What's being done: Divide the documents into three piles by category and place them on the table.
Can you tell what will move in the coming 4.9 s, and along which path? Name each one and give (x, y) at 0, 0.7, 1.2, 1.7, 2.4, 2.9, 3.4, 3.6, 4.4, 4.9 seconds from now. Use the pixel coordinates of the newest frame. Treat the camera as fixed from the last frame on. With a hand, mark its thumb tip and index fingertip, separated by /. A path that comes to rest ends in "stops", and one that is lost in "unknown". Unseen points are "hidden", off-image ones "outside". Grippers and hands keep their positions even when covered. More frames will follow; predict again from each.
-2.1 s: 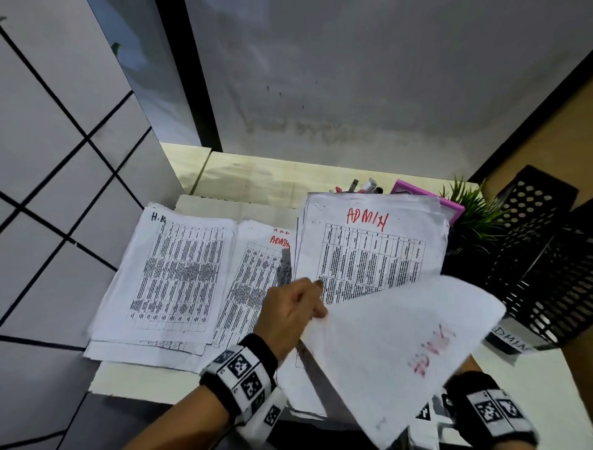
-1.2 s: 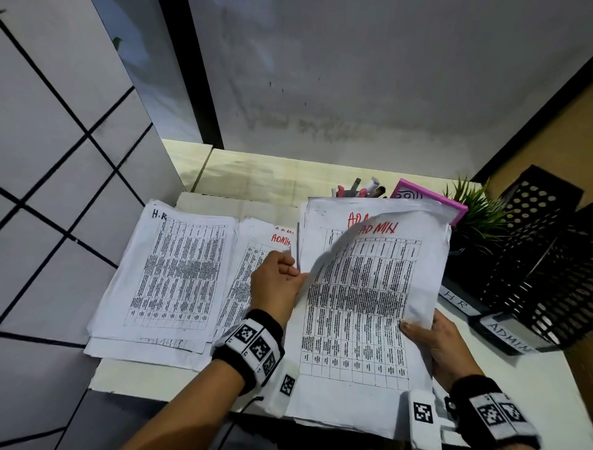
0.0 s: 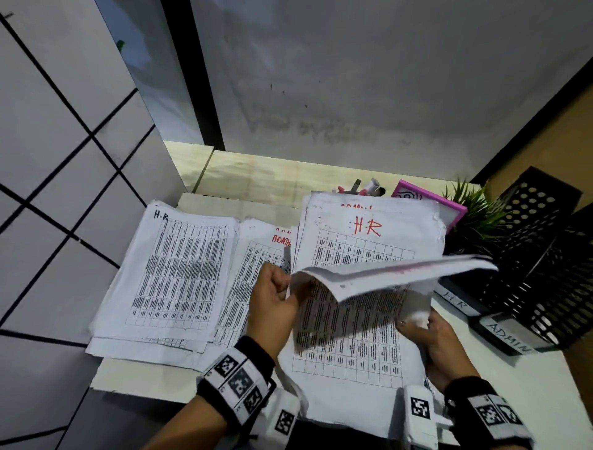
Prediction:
thick stack of printed documents: (361, 311) (351, 312) (395, 296) (443, 310) (377, 319) (368, 319) (372, 309) (368, 294) (368, 313) (369, 299)
sheets marked ADMIN in red: (357, 320) (351, 332) (322, 317) (253, 297) stops
sheets marked HR in red: (359, 255) (350, 265) (400, 295) (438, 319) (373, 328) (362, 329) (366, 327) (371, 331) (359, 325) (363, 333)
left hand: (305, 281)/(282, 287) (303, 298)/(307, 298) (283, 278)/(288, 279) (222, 279)/(215, 255) (306, 262)/(295, 247) (312, 270)/(301, 262) (333, 316)/(346, 312) (328, 294)/(331, 300) (302, 272)/(308, 262) (324, 327)/(342, 313)
right hand: (391, 327)/(393, 307) (388, 317)/(380, 311) (416, 317)/(413, 308) (477, 329)/(475, 317) (418, 325)/(416, 309) (409, 330)/(401, 309) (408, 324)/(405, 309) (404, 328)/(402, 315) (402, 320)/(399, 307) (405, 326)/(402, 308)

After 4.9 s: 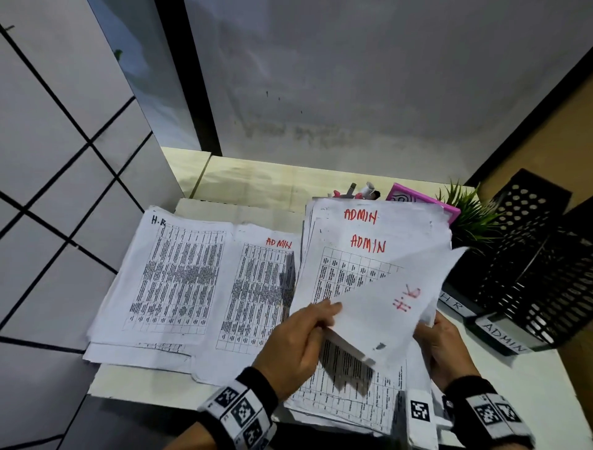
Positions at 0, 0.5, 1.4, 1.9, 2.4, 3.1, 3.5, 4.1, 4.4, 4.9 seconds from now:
thick stack of printed documents: (366, 302) (361, 307) (384, 310) (366, 312) (363, 308) (360, 308) (363, 308) (365, 303) (369, 301) (429, 289)
sheets marked HR in red: (359, 334) (336, 328) (172, 285) (163, 285) stops
sheets marked ADMIN in red: (357, 269) (357, 258) (373, 319) (354, 325) (354, 326) (351, 329) (350, 328) (356, 326) (360, 335) (327, 293)
sheets with blue H.R. heading: hidden hidden hidden hidden hidden hidden hidden (363, 247) (369, 250) (434, 270)
left hand: (321, 329)/(338, 315) (286, 274)/(273, 265) (184, 266)/(185, 253) (312, 268)/(297, 262) (309, 281)/(312, 270) (306, 272)/(292, 270) (299, 273)/(305, 269) (328, 301)/(331, 293) (324, 333)/(336, 290) (268, 254)/(273, 250)
right hand: (402, 327)/(398, 310) (392, 321)/(390, 303) (416, 323)/(411, 305) (400, 323)/(396, 303) (400, 322)/(395, 302) (395, 323)/(391, 304) (395, 322)/(392, 302) (397, 325)/(394, 305) (402, 327)/(396, 304) (429, 315)/(424, 294)

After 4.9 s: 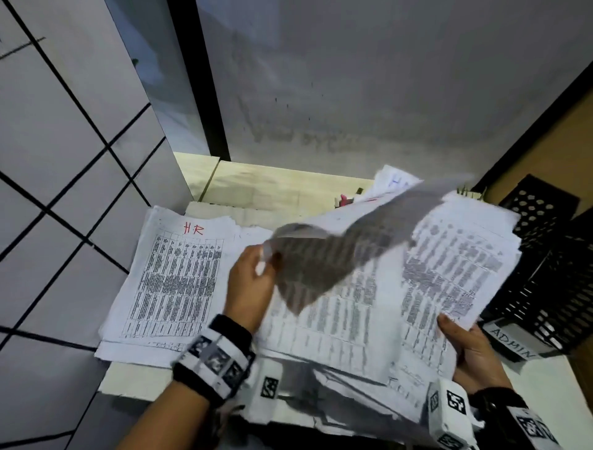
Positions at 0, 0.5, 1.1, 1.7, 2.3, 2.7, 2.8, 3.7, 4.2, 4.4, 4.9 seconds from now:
thick stack of printed documents: (435, 292) (457, 297) (390, 306) (364, 315) (361, 312) (360, 317) (361, 317) (397, 308) (385, 305) (380, 306) (370, 304)
sheets marked ADMIN in red: (338, 288) (271, 301) (258, 281) stops
sheets with blue H.R. heading: (440, 274) (462, 283) (395, 287) (366, 301) (371, 321) (367, 313) (368, 313) (322, 267) (185, 267) (191, 276) (192, 274)
sheets marked ADMIN in red: hidden hidden hidden hidden hidden hidden hidden hidden (376, 314) (371, 315) (361, 313)
left hand: (277, 255)/(282, 252) (240, 291)/(229, 285) (307, 259)/(294, 244) (304, 256)/(301, 250) (320, 276)/(311, 279) (317, 268)/(299, 260) (316, 269)/(308, 266) (279, 264)/(263, 271) (145, 271)/(133, 265) (149, 280)/(132, 272) (318, 257)/(305, 249)
right hand: (436, 318)/(430, 298) (480, 335)/(470, 316) (420, 322)/(417, 304) (398, 327)/(394, 306) (395, 325)/(391, 305) (389, 325)/(391, 306) (395, 327)/(391, 307) (399, 318)/(394, 303) (420, 320)/(415, 306) (413, 320)/(407, 305) (405, 317)/(399, 298)

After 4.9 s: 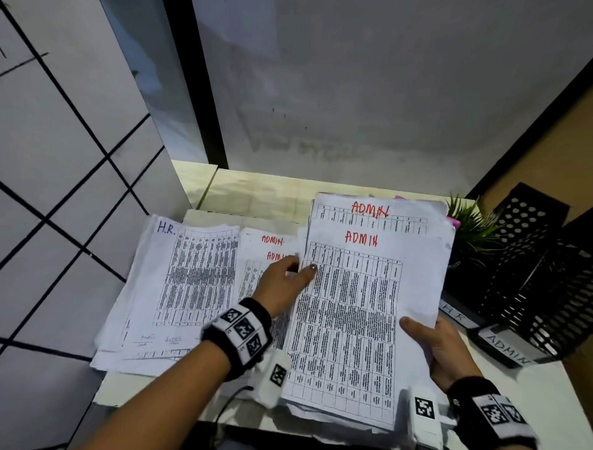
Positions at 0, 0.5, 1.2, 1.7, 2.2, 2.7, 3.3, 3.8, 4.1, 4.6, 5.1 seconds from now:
thick stack of printed documents: (366, 311) (368, 305) (363, 301) (368, 302) (366, 307) (380, 302) (417, 302) (396, 303) (375, 307) (368, 310) (365, 309)
sheets marked ADMIN in red: (357, 320) (352, 315) (359, 323) (360, 321) (362, 327) (360, 311) (262, 301) (268, 304) (256, 295) stops
sheets marked HR in red: hidden hidden hidden hidden (353, 260) (379, 283) (410, 311) (388, 314) (369, 317) (364, 321) (359, 324)
left hand: (314, 264)/(302, 256) (299, 270)/(290, 247) (324, 284)/(320, 276) (307, 274)/(303, 266) (312, 302)/(319, 294) (312, 293)/(302, 278) (234, 301)/(225, 296) (243, 298)/(230, 295) (272, 266)/(262, 259) (320, 277)/(307, 271) (330, 319)/(333, 317)
right hand: (400, 323)/(394, 305) (391, 319)/(392, 304) (395, 323)/(390, 305) (394, 323)/(390, 303) (397, 331)/(393, 308) (401, 326)/(395, 308) (443, 323)/(434, 317) (419, 327)/(420, 305) (408, 325)/(405, 302) (401, 329)/(395, 304) (392, 327)/(389, 306)

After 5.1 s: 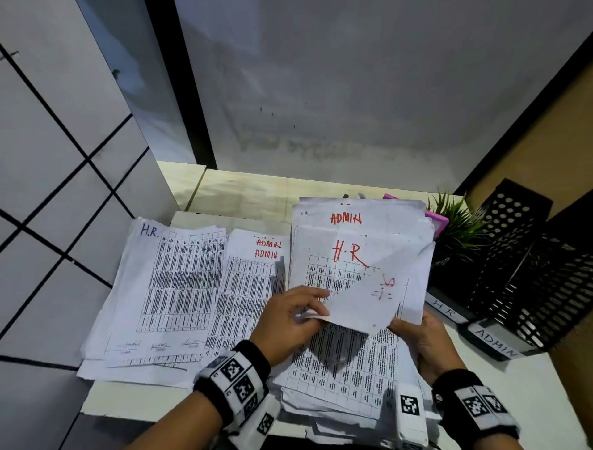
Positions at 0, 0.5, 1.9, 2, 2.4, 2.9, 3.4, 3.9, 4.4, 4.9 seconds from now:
thick stack of printed documents: (357, 308) (356, 307) (360, 302) (356, 302) (384, 298) (375, 300) (359, 305) (358, 305) (354, 300) (356, 300)
sheets marked HR in red: (350, 325) (349, 322) (356, 324) (351, 326) (208, 270) (173, 297) (157, 302) stops
sheets marked ADMIN in red: hidden hidden (324, 245) (327, 250) (377, 310) (369, 310) (354, 312) (351, 309) (359, 329) (351, 314)
left hand: (322, 320)/(324, 317) (309, 288)/(291, 283) (313, 301)/(310, 299) (306, 294)/(305, 292) (170, 273)/(160, 273) (139, 287)/(120, 274) (307, 275)/(299, 266) (295, 278)/(290, 255) (321, 292)/(321, 312) (297, 276)/(291, 274)
right hand: (384, 326)/(381, 304) (386, 324)/(382, 301) (392, 329)/(382, 301) (381, 322)/(377, 302) (413, 324)/(404, 304) (408, 323)/(401, 305) (393, 321)/(388, 304) (385, 329)/(384, 309) (386, 335)/(382, 312) (384, 330)/(382, 307)

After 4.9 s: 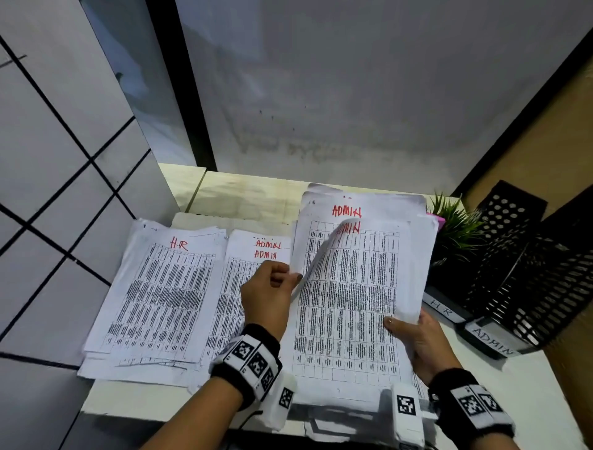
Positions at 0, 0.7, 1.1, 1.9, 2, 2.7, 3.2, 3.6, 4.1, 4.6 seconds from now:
thick stack of printed documents: (354, 299) (357, 296) (361, 294) (415, 278) (409, 279) (380, 285) (367, 287) (366, 291) (366, 288) (363, 284)
sheets marked ADMIN in red: (347, 304) (349, 306) (351, 303) (248, 287) (250, 298) (242, 297) stops
sheets marked HR in red: hidden (345, 250) (353, 241) (413, 276) (409, 277) (380, 285) (365, 290) (360, 294) (363, 303) (368, 308)
left hand: (297, 275)/(291, 273) (314, 294)/(314, 295) (302, 305)/(311, 290) (215, 284)/(215, 280) (216, 290)/(213, 287) (287, 256)/(274, 247) (310, 262)/(296, 258) (305, 271)/(309, 257) (318, 293)/(326, 283) (307, 273)/(294, 260)
right hand: (381, 327)/(380, 306) (382, 323)/(379, 306) (385, 325)/(380, 302) (431, 318)/(420, 305) (425, 312)/(420, 298) (403, 316)/(398, 295) (394, 320)/(389, 299) (390, 320)/(386, 299) (393, 320)/(389, 297) (393, 313)/(389, 297)

